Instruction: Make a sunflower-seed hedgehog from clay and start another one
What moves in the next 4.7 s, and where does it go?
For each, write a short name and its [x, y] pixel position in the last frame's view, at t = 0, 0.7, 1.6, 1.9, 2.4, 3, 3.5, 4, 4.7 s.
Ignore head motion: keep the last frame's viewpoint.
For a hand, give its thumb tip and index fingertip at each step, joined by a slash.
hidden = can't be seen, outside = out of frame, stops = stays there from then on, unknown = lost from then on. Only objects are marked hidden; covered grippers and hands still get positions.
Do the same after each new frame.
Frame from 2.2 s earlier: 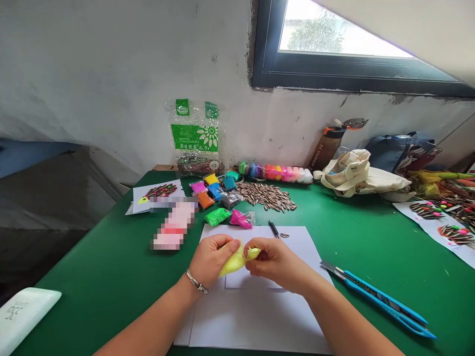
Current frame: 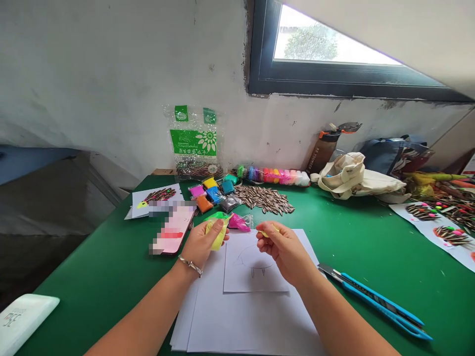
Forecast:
packet of pale yellow clay: [217, 233] hidden [228, 225] stops
piece of pale yellow clay: [265, 233] hidden hidden hidden [251, 255] [250, 245] stops
left hand: [225, 220]/[226, 224] [245, 222]/[243, 214] [226, 227]/[256, 222] [227, 228]/[258, 225] [247, 233]/[265, 235] [252, 235]/[259, 241] [255, 238]/[261, 248] [258, 242]/[256, 253] [257, 242]/[255, 248]
right hand: [265, 224]/[259, 230] [264, 227]/[257, 227] [221, 281]/[229, 231] [220, 291]/[225, 236] [255, 235]/[251, 216] [249, 247]/[241, 244] [253, 243]/[247, 244] [251, 243]/[246, 255] [252, 241]/[249, 248]

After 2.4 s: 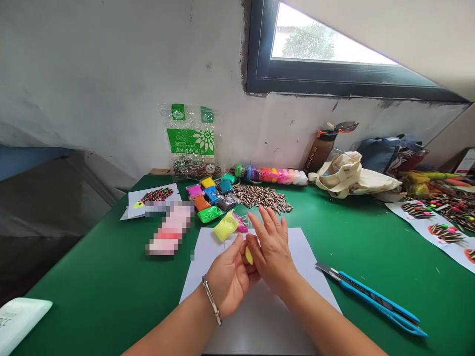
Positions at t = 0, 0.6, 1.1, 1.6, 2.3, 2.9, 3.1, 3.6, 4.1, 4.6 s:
piece of pale yellow clay: [249, 255] [248, 245] [248, 244] [248, 243] [249, 246] [251, 249] [253, 252] [254, 257] [251, 247] [249, 246]
left hand: [245, 233]/[262, 235] [249, 235]/[257, 241] [253, 238]/[259, 248] [256, 241]/[254, 253] [255, 242]/[253, 248] [256, 246]/[252, 252] [256, 245]/[252, 253] [258, 250]/[253, 260] [254, 245]/[248, 254] [251, 240]/[247, 250]
right hand: [253, 235]/[248, 216] [247, 247]/[239, 244] [250, 243]/[245, 245] [249, 244]/[244, 255] [250, 242]/[247, 248] [251, 244]/[247, 244] [251, 243]/[255, 255] [248, 243]/[252, 254] [249, 237]/[252, 251] [248, 244]/[255, 258]

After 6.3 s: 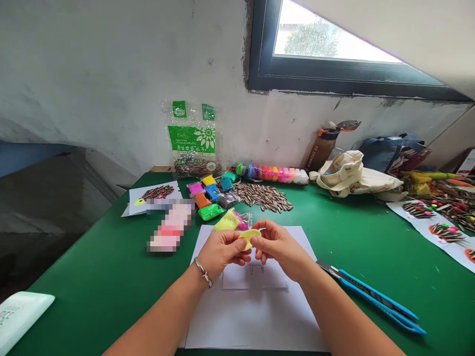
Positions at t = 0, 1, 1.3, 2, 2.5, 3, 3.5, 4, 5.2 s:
piece of pale yellow clay: [250, 238] [253, 240] [254, 241] [253, 247] [253, 251] [253, 251] [254, 251] [256, 249] [254, 247]
left hand: [254, 239]/[252, 243] [253, 239]/[251, 246] [252, 239]/[251, 250] [251, 238]/[254, 252] [254, 240]/[252, 250] [257, 248]/[253, 251] [255, 243]/[251, 252] [258, 244]/[253, 252] [254, 242]/[252, 250]
right hand: [251, 238]/[252, 231] [250, 243]/[253, 251] [250, 245]/[254, 253] [254, 236]/[255, 246] [251, 238]/[251, 243] [251, 239]/[249, 240] [251, 238]/[252, 245] [252, 237]/[254, 244] [252, 236]/[256, 245]

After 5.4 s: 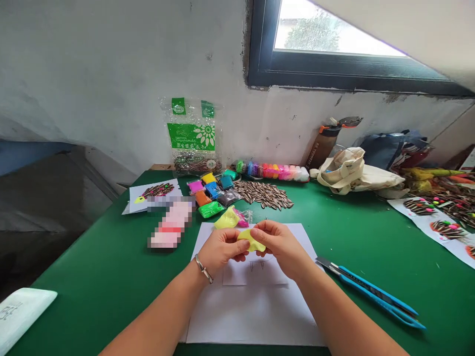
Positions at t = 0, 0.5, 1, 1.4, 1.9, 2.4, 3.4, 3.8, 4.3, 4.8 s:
left hand: [255, 242]/[252, 245] [252, 236]/[248, 244] [252, 234]/[247, 244] [248, 230]/[248, 241] [250, 232]/[246, 243] [250, 231]/[251, 249] [250, 229]/[250, 246] [250, 230]/[249, 247] [251, 232]/[250, 247] [255, 237]/[249, 251]
right hand: [252, 230]/[254, 236] [250, 245]/[250, 242] [251, 239]/[250, 240] [257, 232]/[256, 244] [254, 234]/[249, 237] [252, 234]/[250, 239] [251, 230]/[251, 242] [249, 237]/[252, 243] [252, 233]/[254, 240] [253, 231]/[254, 239]

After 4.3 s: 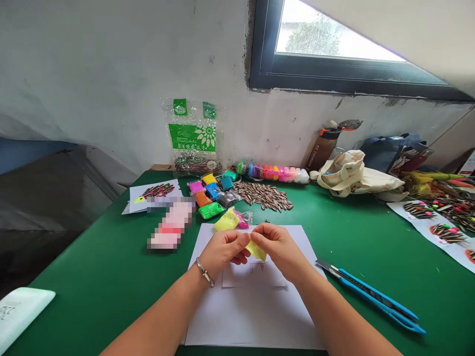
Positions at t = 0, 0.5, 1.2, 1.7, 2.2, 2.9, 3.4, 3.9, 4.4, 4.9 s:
piece of pale yellow clay: [255, 247] [256, 245] [250, 235] [247, 237] [244, 236] [245, 237] [245, 237] [244, 235] [248, 238] [248, 239]
left hand: [251, 234]/[250, 248] [255, 239]/[249, 253] [249, 234]/[249, 240] [251, 238]/[251, 237] stops
right hand: [252, 234]/[253, 242] [253, 232]/[254, 240] [255, 240]/[254, 237] [256, 237]/[253, 234] [256, 229]/[253, 237] [250, 238]/[255, 244] [248, 242]/[253, 243] [253, 231]/[252, 241] [249, 240]/[256, 247] [251, 239]/[261, 249]

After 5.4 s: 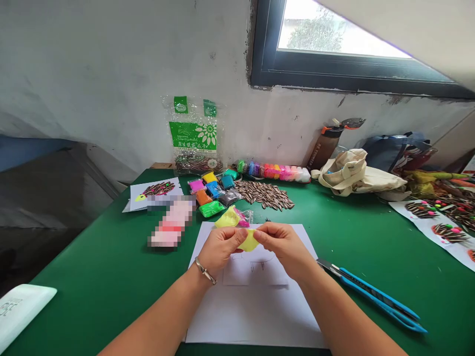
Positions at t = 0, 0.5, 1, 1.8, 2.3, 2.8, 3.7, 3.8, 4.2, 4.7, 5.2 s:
left hand: [249, 230]/[253, 236] [249, 228]/[254, 239] [250, 230]/[255, 239] [252, 234]/[248, 239] [246, 245]/[247, 253] [245, 243]/[244, 251] [244, 245]/[243, 250] [244, 245]/[243, 250] [239, 239]/[245, 242] [235, 250]/[243, 253] [237, 252]/[244, 255]
right hand: [255, 232]/[255, 241] [255, 232]/[256, 241] [257, 229]/[256, 236] [258, 229]/[256, 236] [262, 241]/[261, 249] [260, 243]/[263, 254] [278, 238]/[271, 239] [277, 240]/[269, 242] [274, 250]/[258, 249] [262, 256]/[248, 251] [257, 256]/[246, 254]

